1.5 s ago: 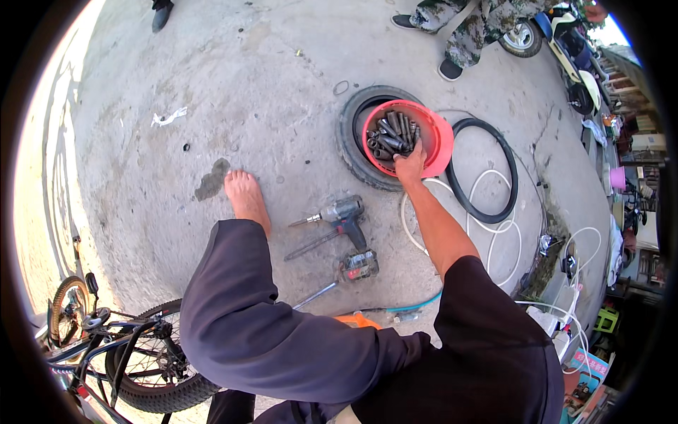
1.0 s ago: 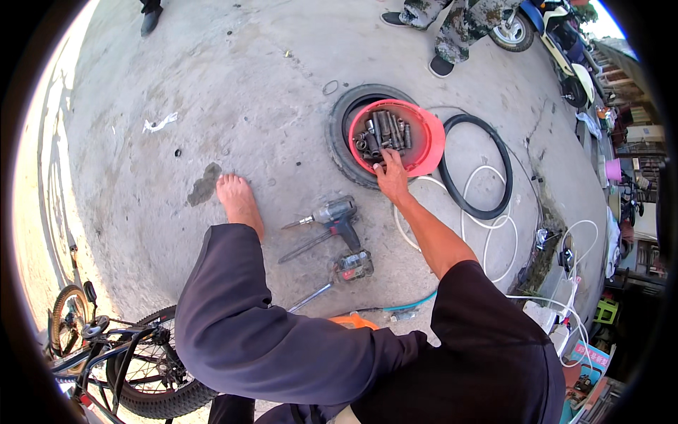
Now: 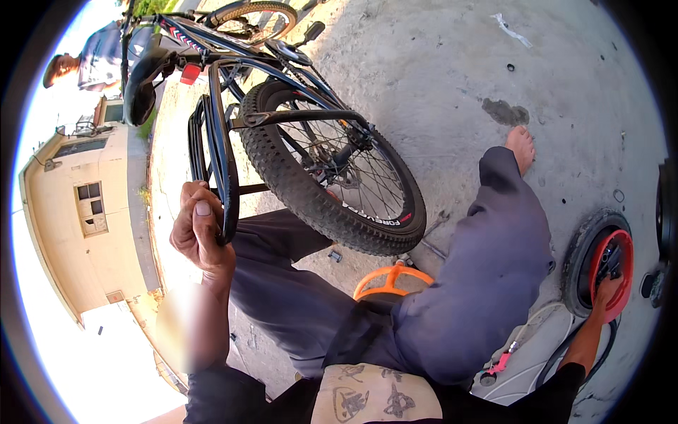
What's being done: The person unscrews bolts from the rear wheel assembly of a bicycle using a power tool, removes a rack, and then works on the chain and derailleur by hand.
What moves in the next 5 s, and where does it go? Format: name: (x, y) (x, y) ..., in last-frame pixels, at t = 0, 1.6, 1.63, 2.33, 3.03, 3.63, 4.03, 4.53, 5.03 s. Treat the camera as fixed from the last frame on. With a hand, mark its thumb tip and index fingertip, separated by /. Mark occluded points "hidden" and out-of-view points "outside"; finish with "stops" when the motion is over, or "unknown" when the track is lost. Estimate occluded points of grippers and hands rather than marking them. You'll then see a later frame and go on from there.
black fat-tire bicycle: (286, 117) (274, 100) (279, 95) (298, 93) (291, 112) (298, 109) (296, 102) (291, 102) (308, 109)
black metal cargo rack: (212, 154) (302, 102) (302, 102) (319, 102) (286, 108) (295, 94) (276, 141) (260, 157) (209, 140)
screwdriver bit with chrome socket: hidden (332, 192) (331, 189) (328, 180) (351, 195) (367, 201) (342, 208) hidden hidden
left hand: (198, 202)/(217, 206) (293, 145)/(312, 137) (302, 146)/(321, 140) (321, 156)/(334, 149) (309, 213)/(307, 185) (304, 208)/(308, 192) (300, 193)/(308, 186) (299, 188)/(305, 191) (307, 181)/(311, 173)
right hand: (611, 272)/(621, 268) (335, 203)/(336, 182) (333, 199)/(334, 177) (330, 193)/(332, 174) (351, 205)/(351, 187) (360, 207)/(373, 194) (340, 218)/(338, 196) (323, 223)/(327, 199) (313, 221)/(320, 197)

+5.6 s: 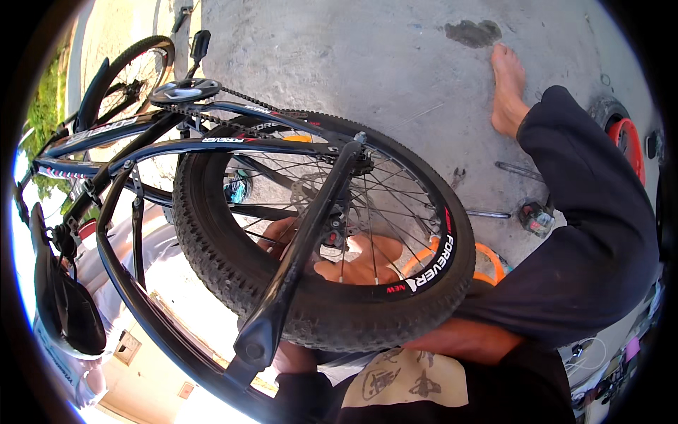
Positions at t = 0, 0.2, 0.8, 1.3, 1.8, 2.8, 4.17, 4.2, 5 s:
black fat-tire bicycle: (233, 164) (225, 176) (206, 208) (203, 187) (189, 170) (145, 255) (235, 143) (237, 139) (233, 123)
black metal cargo rack: (180, 339) (216, 342) (242, 323) (219, 273) (234, 234) (113, 353) (296, 182) (301, 179) (311, 152)
screwdriver bit with chrome socket: hidden hidden (419, 312) (418, 124) hidden hidden (566, 294) (548, 331) (364, 230)
left hand: (302, 234)/(301, 223) (308, 228)/(308, 217) (245, 268)/(271, 239) (266, 253)/(285, 219) (278, 259)/(308, 224) (122, 363)/(161, 321) (347, 214)/(328, 191) (349, 213)/(328, 190) (354, 202)/(329, 170)
right hand: (343, 293)/(337, 270) (346, 285)/(341, 262) (418, 309)/(409, 295) (452, 138)/(420, 95) (298, 91)/(318, 112) unknown

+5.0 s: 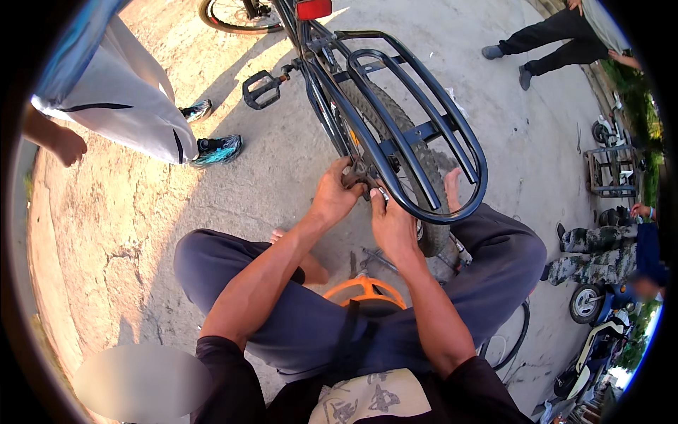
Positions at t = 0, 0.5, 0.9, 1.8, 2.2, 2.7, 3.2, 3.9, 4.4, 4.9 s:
black fat-tire bicycle: (344, 95) (342, 98) (328, 86) (334, 97) (312, 86) (340, 95) (344, 101) (345, 100) (338, 96) (331, 98)
black metal cargo rack: (408, 127) (407, 122) (342, 116) (264, 103) (260, 114) (361, 119) (401, 116) (405, 148) (374, 164) (356, 172)
screwdriver bit with chrome socket: (381, 192) (458, 234) (535, 283) hidden hidden hidden hidden hidden hidden hidden
gray cordless impact wrench: hidden hidden hidden (452, 270) (452, 269) (575, 345) (445, 298) (421, 263) (404, 260) (388, 266)
left hand: (361, 189)/(356, 164) (359, 186)/(356, 162) (342, 179)/(341, 158) (318, 178)/(318, 167) (306, 182)/(305, 178) (350, 184)/(345, 168) (358, 185)/(350, 162) (341, 189)/(358, 167) (345, 172)/(354, 173) (339, 172)/(346, 177)
right hand: (380, 194)/(380, 181) (365, 188)/(365, 187) (526, 288)/(533, 264) (434, 288)/(448, 291) (447, 269)/(446, 267) (580, 343)/(574, 327) (422, 304)/(423, 296) (400, 263)/(403, 254) (379, 281)/(392, 263) (371, 268)/(384, 245)

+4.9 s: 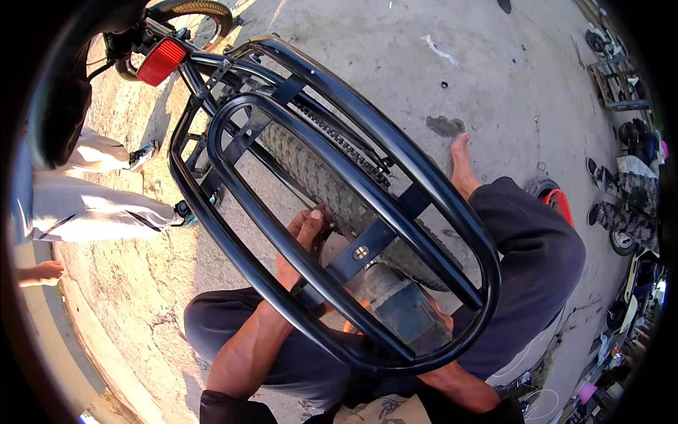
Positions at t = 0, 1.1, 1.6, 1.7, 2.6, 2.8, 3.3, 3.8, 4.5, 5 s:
black fat-tire bicycle: (270, 127) (271, 130) (267, 131) (268, 133) (281, 120) (275, 125) (336, 158) (326, 146) (311, 139) (314, 148)
black metal cargo rack: (334, 207) (346, 197) (337, 205) (334, 205) (344, 188) (335, 190) (376, 168) (347, 151) (326, 157) (329, 168)
gray cordless impact wrench: (397, 307) (414, 307) (397, 304) (398, 305) (409, 293) (414, 328) (434, 302) (420, 291) stops
left hand: (312, 217)/(325, 214) (314, 209)/(327, 204) (305, 211)/(323, 209) (302, 212)/(322, 211) (320, 201)/(329, 202) (319, 207)/(328, 205) (314, 191)/(320, 189) (303, 195)/(318, 196) (305, 196)/(320, 197) (306, 199)/(325, 207)
right hand: (380, 313)/(389, 284) (385, 328)/(380, 309) (383, 327)/(389, 297) (383, 330)/(395, 300) (386, 334)/(397, 300) (390, 330)/(405, 293) (403, 311)/(410, 295) (397, 299)/(403, 283) (393, 298)/(399, 288) (394, 299)/(400, 289)

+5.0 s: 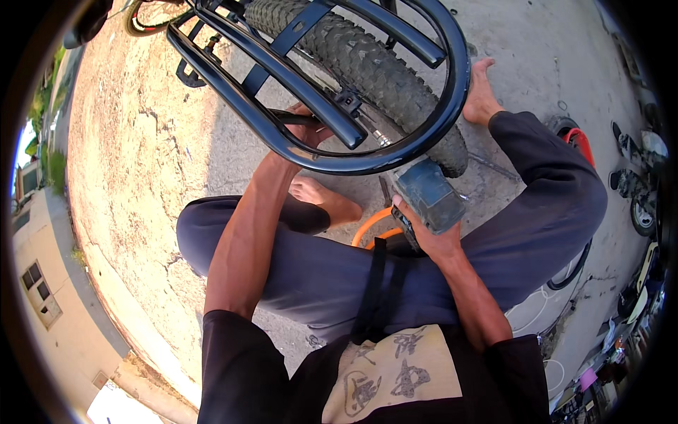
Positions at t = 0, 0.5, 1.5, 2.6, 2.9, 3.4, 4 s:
black fat-tire bicycle: (312, 48) (315, 46) (314, 49) (270, 35) (272, 31) (280, 30) (279, 28)
black metal cargo rack: (328, 66) (325, 62) (318, 69) (332, 84) (333, 86) (351, 85) (355, 87)
gray cordless impact wrench: (424, 195) (422, 195) (426, 192) (427, 204) (426, 203) (443, 216) (447, 231)
left hand: (306, 96)/(325, 103) (311, 92)/(332, 98) (323, 110)/(331, 94) (313, 133)/(327, 107) (310, 140)/(327, 111) (330, 113)/(339, 111) (329, 111)/(338, 110)
right hand: (398, 200)/(406, 189) (395, 203)/(403, 188) (404, 197)/(407, 188) (413, 215)/(414, 200) (414, 215)/(413, 201) (424, 225)/(427, 218) (435, 222)/(433, 204)

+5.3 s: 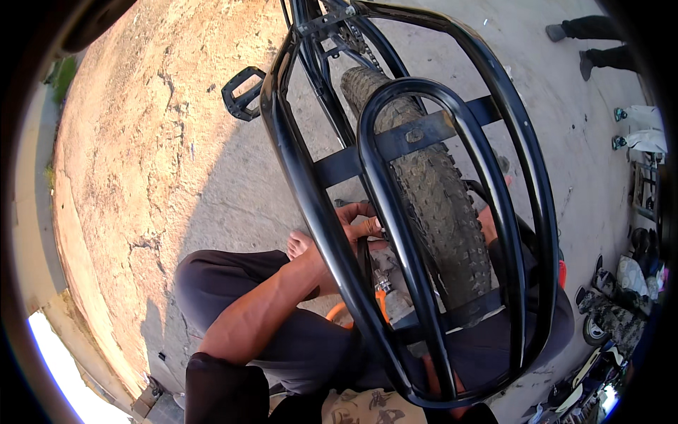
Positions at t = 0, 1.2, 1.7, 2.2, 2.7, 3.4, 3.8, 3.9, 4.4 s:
black fat-tire bicycle: (381, 127) (395, 105) (391, 103) stops
black metal cargo rack: (418, 201) (448, 132) (457, 141) stops
gray cordless impact wrench: (413, 318) (448, 316) (444, 300) (446, 299) (445, 291) stops
left hand: (382, 220)/(381, 214) (373, 178)/(376, 188) (374, 182)/(384, 185) stops
right hand: (405, 318)/(413, 296) (415, 320)/(425, 310) (414, 302)/(429, 286) (417, 302)/(430, 288) (413, 295)/(426, 279) stops

